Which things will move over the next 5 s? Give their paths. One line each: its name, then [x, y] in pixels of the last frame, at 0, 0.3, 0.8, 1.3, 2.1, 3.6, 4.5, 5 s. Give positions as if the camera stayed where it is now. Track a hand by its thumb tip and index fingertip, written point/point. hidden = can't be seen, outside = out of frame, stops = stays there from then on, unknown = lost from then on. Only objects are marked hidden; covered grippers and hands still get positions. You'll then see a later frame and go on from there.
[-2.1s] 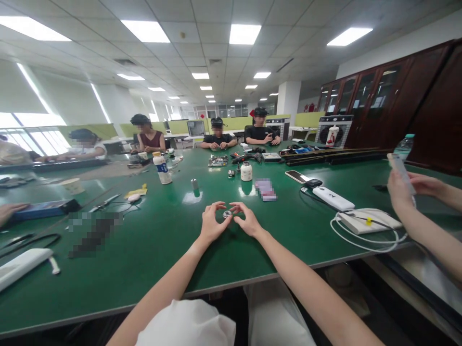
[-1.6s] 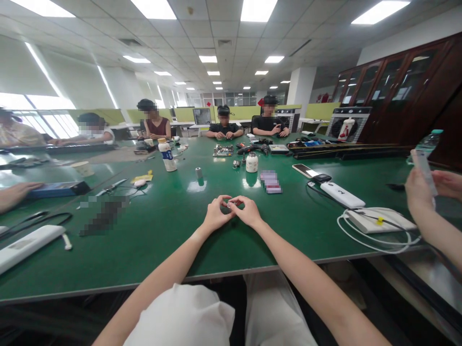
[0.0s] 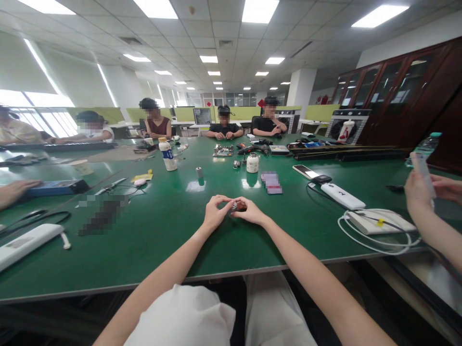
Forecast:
left hand: [232, 202]/[233, 202] [226, 201]/[225, 202] [226, 199]/[226, 200] [232, 202]/[231, 203] [231, 200]/[230, 203] [233, 203]/[232, 203] [230, 202]/[226, 194] [232, 203]/[230, 194]

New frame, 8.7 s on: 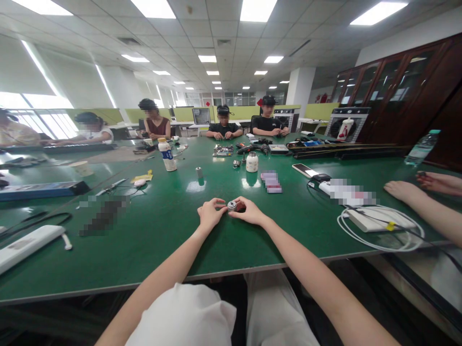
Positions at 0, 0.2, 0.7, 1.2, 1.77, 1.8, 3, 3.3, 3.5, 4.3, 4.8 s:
left hand: [227, 206]/[224, 203] [229, 199]/[224, 197] [236, 201]/[230, 200] [234, 201]/[228, 198] [234, 203]/[233, 194] [234, 203]/[233, 194] [227, 205]/[224, 202] [228, 208]/[226, 202] [228, 205]/[224, 197] [233, 201]/[228, 194] [231, 201]/[229, 199]

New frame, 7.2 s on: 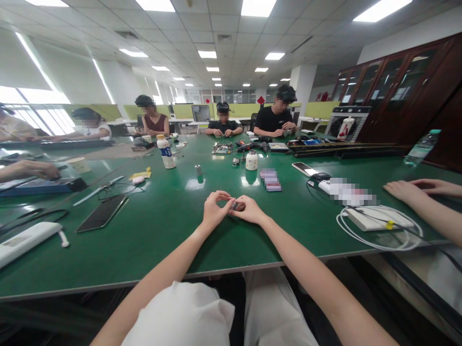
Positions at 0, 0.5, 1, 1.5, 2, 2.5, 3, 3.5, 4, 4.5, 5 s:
left hand: [233, 200]/[229, 198] [233, 200]/[229, 198] [231, 201]/[229, 196] [232, 201]/[230, 195] [233, 200]/[228, 197] [226, 199]/[222, 199] [225, 205]/[225, 201] [226, 199]/[225, 195] [231, 200]/[230, 197] stops

